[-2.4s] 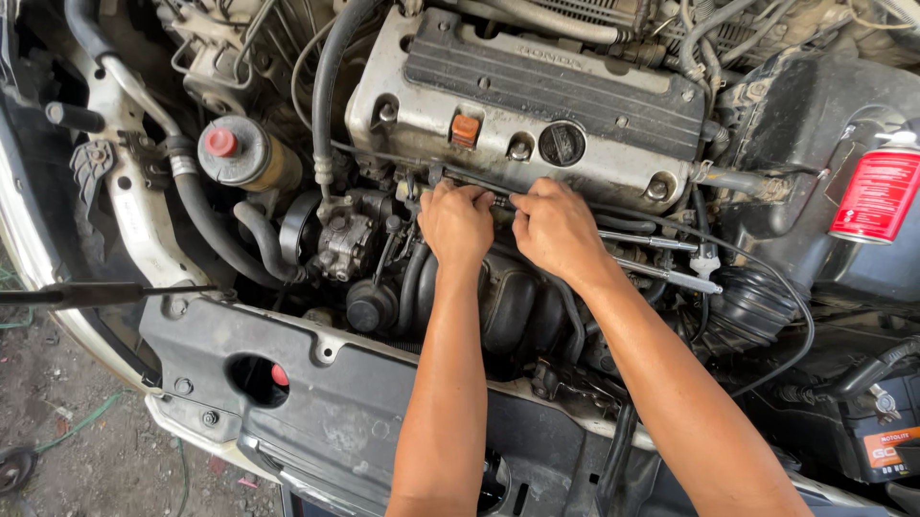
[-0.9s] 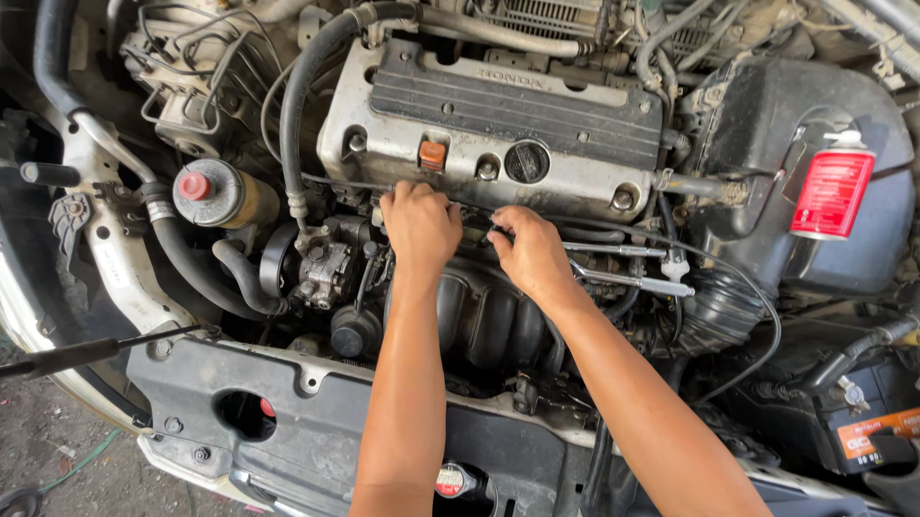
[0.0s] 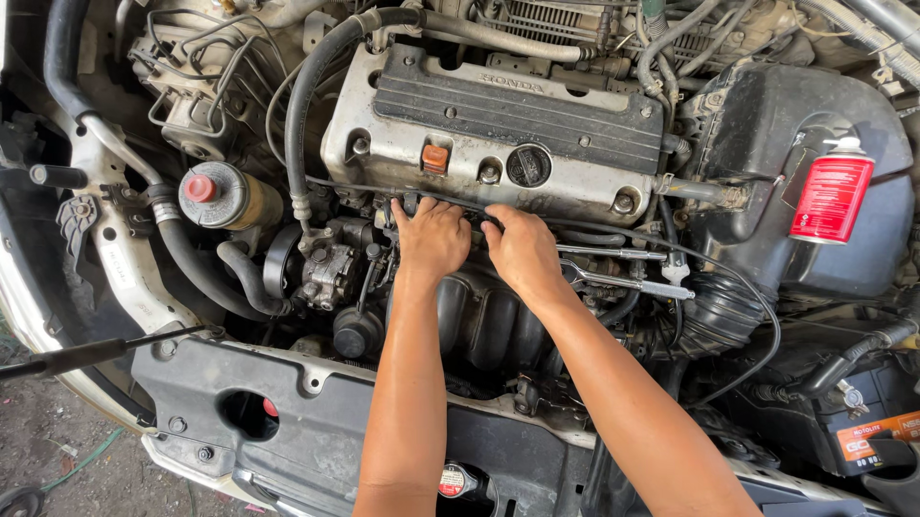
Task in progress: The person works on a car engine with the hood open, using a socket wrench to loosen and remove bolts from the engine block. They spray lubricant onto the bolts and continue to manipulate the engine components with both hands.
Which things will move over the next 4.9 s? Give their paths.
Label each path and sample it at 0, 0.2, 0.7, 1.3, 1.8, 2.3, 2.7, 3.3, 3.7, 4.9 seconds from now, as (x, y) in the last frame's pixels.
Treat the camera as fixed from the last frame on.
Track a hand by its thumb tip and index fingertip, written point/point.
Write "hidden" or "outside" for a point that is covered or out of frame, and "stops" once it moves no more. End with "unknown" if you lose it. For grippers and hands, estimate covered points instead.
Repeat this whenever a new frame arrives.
chrome socket extension bar: (612, 251) (612, 251) (612, 251) (612, 251) (612, 251) (612, 251) (612, 251) (612, 251) (569, 253) (508, 193)
left hand: (461, 219)/(458, 217) (462, 219)/(458, 221) (463, 220)/(460, 215) (463, 218)/(464, 213) (471, 247)/(467, 208) (473, 246)/(468, 208) (472, 243)/(464, 214) (470, 253)/(469, 224) stops
right hand: (483, 225)/(490, 208) (489, 222)/(494, 212) (493, 220)/(499, 216) (493, 218)/(496, 212) (492, 225)/(492, 212) (481, 240)/(489, 215) (485, 244)/(490, 218) (596, 250)/(590, 239) (583, 258)/(585, 239) (501, 187)/(507, 167)

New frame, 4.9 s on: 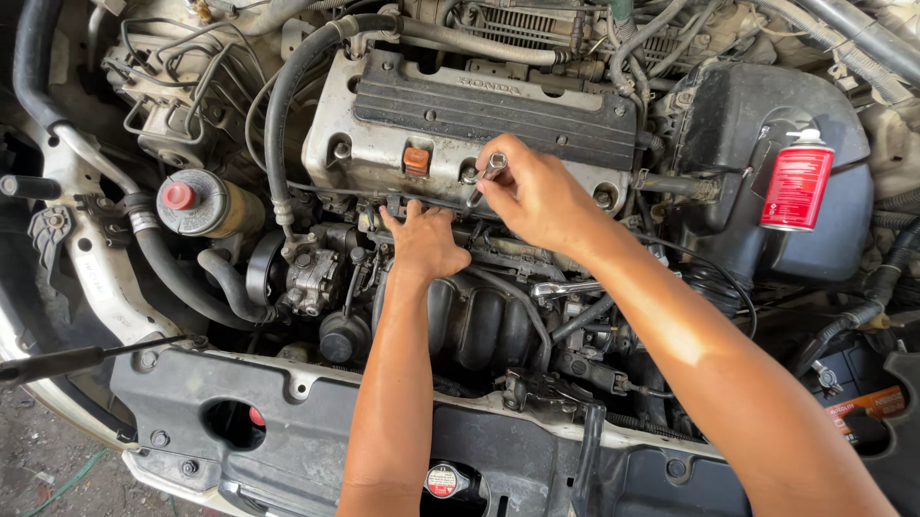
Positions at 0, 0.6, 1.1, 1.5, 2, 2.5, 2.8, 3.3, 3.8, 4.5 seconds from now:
chrome socket extension bar: (486, 180) (474, 208) (473, 201) (455, 196) (450, 200) (446, 154) (440, 162) (432, 167) (436, 178) (426, 176)
left hand: (452, 256)/(447, 224) (454, 259)/(446, 225) (464, 266)/(449, 233) (520, 266)/(501, 257) (519, 258)/(501, 247) (520, 270)/(471, 219) (523, 269)/(474, 218) stops
right hand: (483, 187)/(488, 168) (473, 220)/(481, 200) (471, 212)/(481, 192) (474, 210)/(478, 187) (478, 208)/(481, 189) (490, 147)/(492, 120) (480, 153)/(485, 132) (469, 151)/(468, 134) (477, 155)/(478, 137) (515, 148)/(483, 128)

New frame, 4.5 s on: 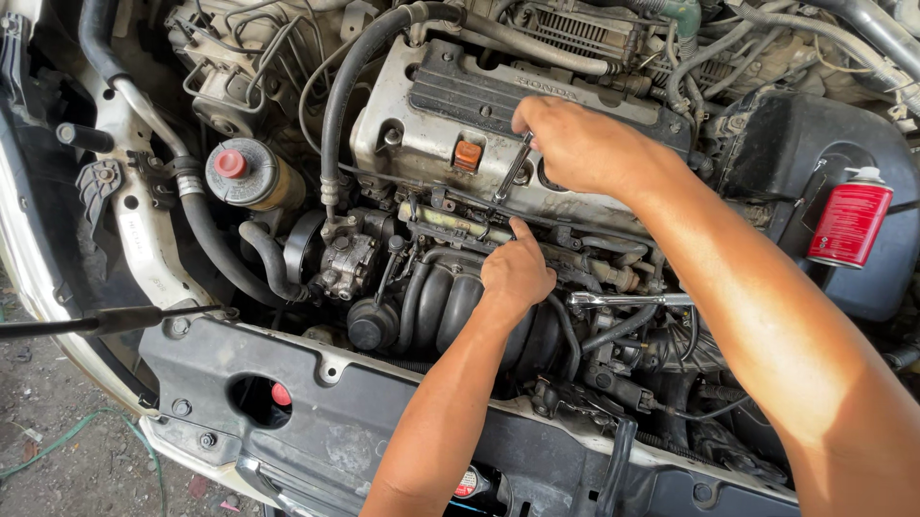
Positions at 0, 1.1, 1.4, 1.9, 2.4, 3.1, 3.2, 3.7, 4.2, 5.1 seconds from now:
chrome socket extension bar: (513, 169) (498, 178) (484, 180) (468, 179) (473, 160) (471, 189) (471, 171) (467, 179) (480, 162) (499, 157)
left hand: (550, 274)/(505, 217) (538, 262)/(506, 231) (507, 170)/(490, 148) (491, 165)/(476, 143) (456, 139)/(479, 161) (465, 137)/(460, 178) (469, 136)/(471, 167) (468, 129)/(469, 173) (480, 130)/(476, 132) (490, 122)/(503, 128)
right hand: (559, 153)/(528, 130) (481, 149)/(522, 139) (492, 148)/(497, 131) (467, 145)/(500, 153) (565, 222)/(570, 223) (595, 275)/(603, 269) (589, 282)/(596, 277) (596, 277)/(606, 269) (598, 275)/(610, 265) (606, 270)/(621, 258)

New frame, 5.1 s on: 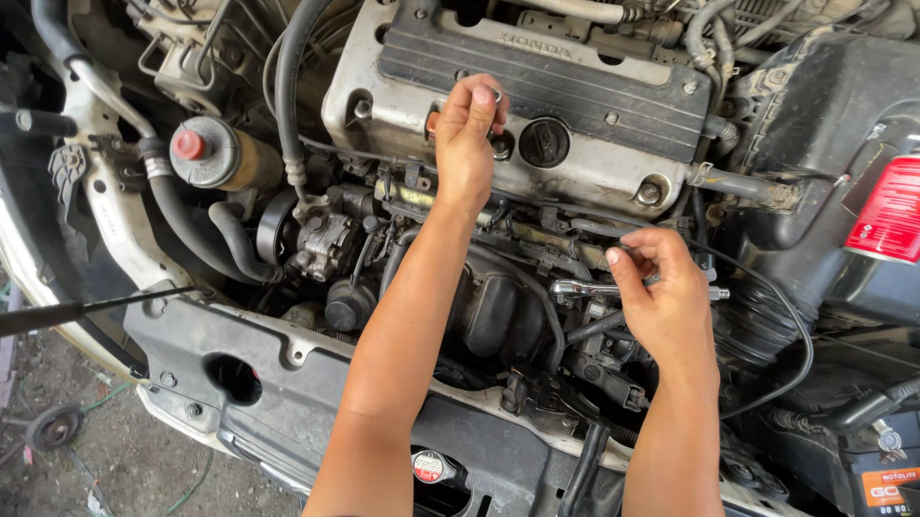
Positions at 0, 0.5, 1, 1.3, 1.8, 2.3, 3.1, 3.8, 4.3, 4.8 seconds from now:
chrome socket extension bar: (494, 126) (510, 143) (505, 127) (502, 124) (501, 142) (485, 140) (508, 115) (528, 127) (507, 129) (502, 124)
left hand: (482, 86)/(500, 92) (510, 90)/(514, 99) (506, 88)/(518, 92) (505, 82)/(519, 95) (502, 90)/(504, 91) (484, 78)/(504, 100) (515, 114)/(511, 96) (539, 137)/(538, 112) (531, 137)/(508, 120) (522, 134)/(494, 123)
right hand: (609, 253)/(628, 240) (617, 254)/(636, 239) (601, 249)/(618, 236) (602, 214)/(614, 206) (622, 213)/(641, 204) (615, 215)/(636, 206) (632, 212)/(651, 200) (528, 17)/(543, 75) (518, 123)/(515, 98) (502, 107)/(537, 100)

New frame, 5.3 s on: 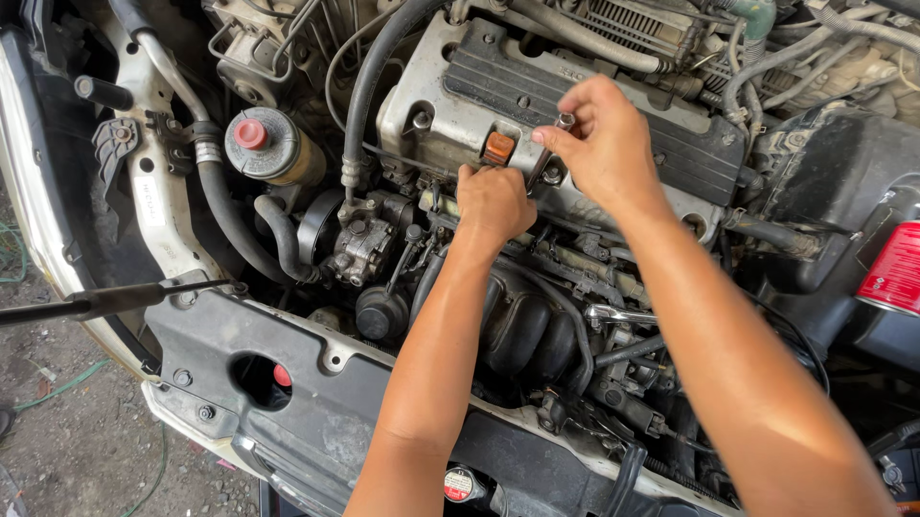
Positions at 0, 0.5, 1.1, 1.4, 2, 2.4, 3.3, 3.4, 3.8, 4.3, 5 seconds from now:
chrome socket extension bar: (548, 154) (558, 156) (563, 153) (564, 151) (568, 154) (580, 161) (659, 215) (658, 215) (662, 220) (673, 218) (689, 223)
left hand: (528, 203)/(512, 197) (533, 225)/(505, 202) (514, 201)/(512, 200) (512, 201)/(511, 200) (512, 195)/(510, 197) (513, 196)/(511, 198) (507, 190)/(507, 199) (508, 193)/(508, 198) (506, 197)/(503, 200) (500, 202)/(503, 196) (502, 215)/(506, 194)
right hand: (545, 136)/(566, 111) (566, 126)/(577, 104) (574, 134)/(586, 102) (579, 131)/(589, 101) (576, 138)/(592, 111) (595, 142)/(611, 115) (721, 228)/(750, 220) (722, 232)/(750, 222) (727, 236)/(753, 227) (741, 239)/(766, 233) (750, 246)/(781, 245)

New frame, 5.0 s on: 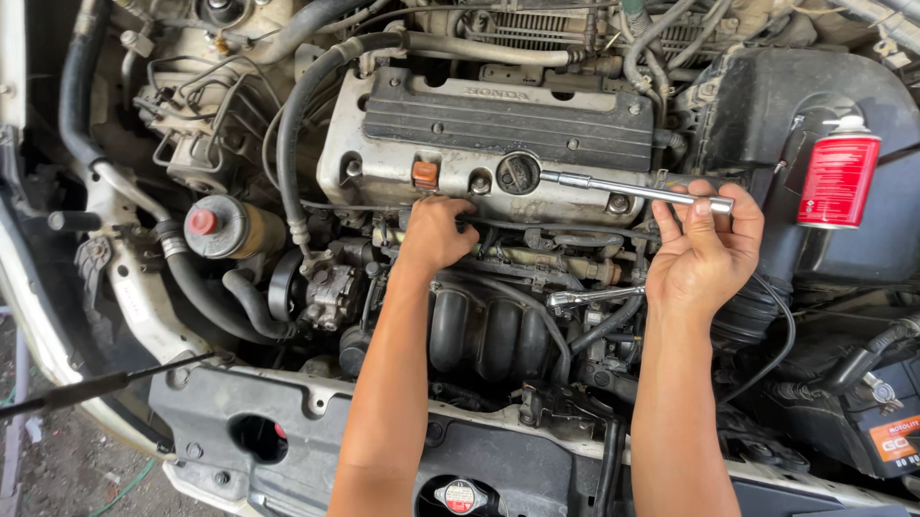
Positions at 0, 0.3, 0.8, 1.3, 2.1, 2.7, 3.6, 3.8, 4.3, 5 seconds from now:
chrome socket extension bar: (637, 191) (642, 202) (642, 216) (628, 200) (609, 214) (578, 270) (603, 260) (602, 255) (602, 262) (546, 207)
small metal nut: hidden hidden (536, 225) (534, 211) (549, 218) (553, 230) (664, 212) (664, 214) (663, 206) hidden
left hand: (471, 228)/(470, 208) (461, 194)/(459, 184) (546, 227)/(544, 213) (536, 217)/(533, 195) (541, 226)/(550, 211) (541, 227)/(543, 226) (588, 281)/(574, 275) (587, 272)/(566, 266) (594, 288)/(572, 282) (535, 230)/(518, 231)
right hand: (698, 198)/(728, 189) (706, 206)/(734, 201) (709, 206)/(735, 196) (689, 204)/(716, 192) (639, 215)/(633, 205) (550, 246)/(560, 224) (673, 221)/(674, 207) (678, 218)/(677, 209) (673, 212)/(668, 196) (567, 223)/(572, 210)

